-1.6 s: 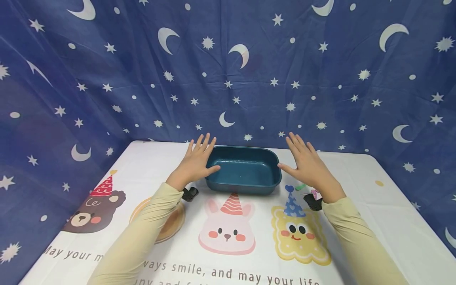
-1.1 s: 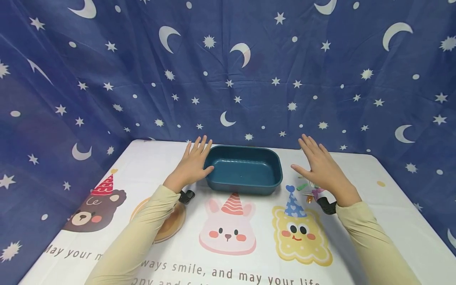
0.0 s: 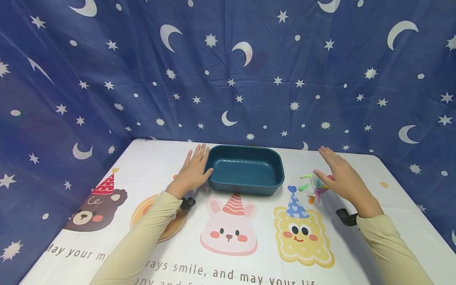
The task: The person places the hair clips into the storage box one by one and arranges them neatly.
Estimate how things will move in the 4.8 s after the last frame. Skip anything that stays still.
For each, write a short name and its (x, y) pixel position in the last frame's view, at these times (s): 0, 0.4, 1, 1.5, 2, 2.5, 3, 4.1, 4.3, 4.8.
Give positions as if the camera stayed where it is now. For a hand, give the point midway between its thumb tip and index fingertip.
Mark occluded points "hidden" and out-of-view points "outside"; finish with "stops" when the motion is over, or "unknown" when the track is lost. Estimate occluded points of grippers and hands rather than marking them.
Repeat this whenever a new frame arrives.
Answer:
right hand: (316, 161) (320, 166) (325, 171) (328, 175) (328, 184) (326, 186) stops

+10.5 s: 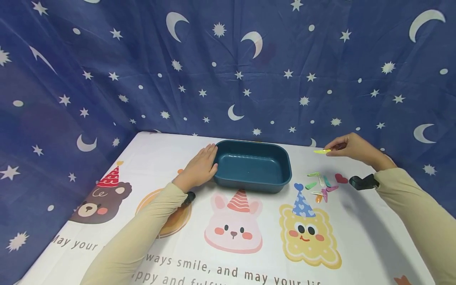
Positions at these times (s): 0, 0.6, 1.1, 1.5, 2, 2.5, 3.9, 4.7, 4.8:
yellow hair clip: (322, 151) (293, 143) (274, 142) (263, 144) (248, 148) (237, 153) (223, 167) stops
right hand: (325, 154) (297, 145) (278, 144) (267, 145) (252, 149) (240, 154) (226, 165) stops

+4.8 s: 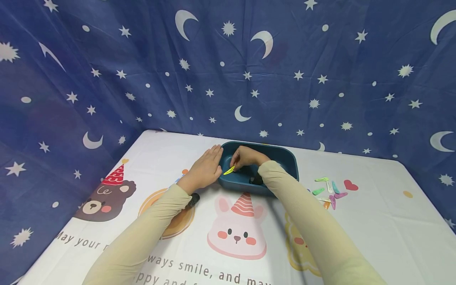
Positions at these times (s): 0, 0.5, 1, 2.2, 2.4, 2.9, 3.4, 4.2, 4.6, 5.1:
right hand: (233, 169) (233, 169) (231, 167) (234, 162) (238, 158) (245, 153) (253, 150) (276, 161) (291, 167) (302, 173)

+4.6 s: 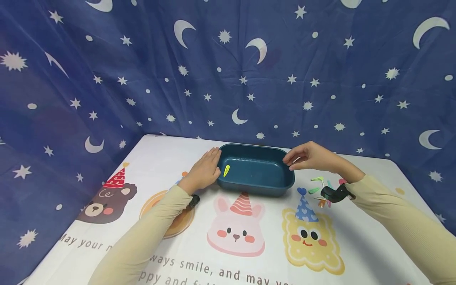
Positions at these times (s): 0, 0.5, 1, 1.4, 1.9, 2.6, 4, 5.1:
right hand: (287, 167) (297, 172) (307, 177) (317, 178) (330, 182) (340, 189) (338, 197) (331, 192)

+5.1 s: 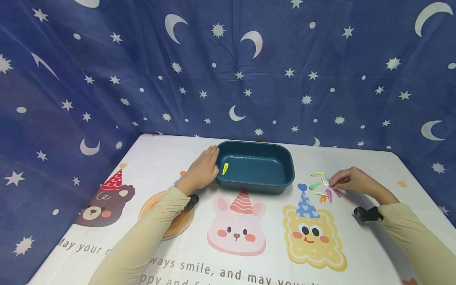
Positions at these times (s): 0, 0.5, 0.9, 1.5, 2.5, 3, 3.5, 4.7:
pink hair clip: (337, 192) (335, 192) (335, 192) (336, 193) (337, 194) (338, 194) (339, 194) (342, 176)
right hand: (331, 187) (339, 191) (337, 191) (337, 192) (338, 195) (340, 195) (341, 196) (346, 177)

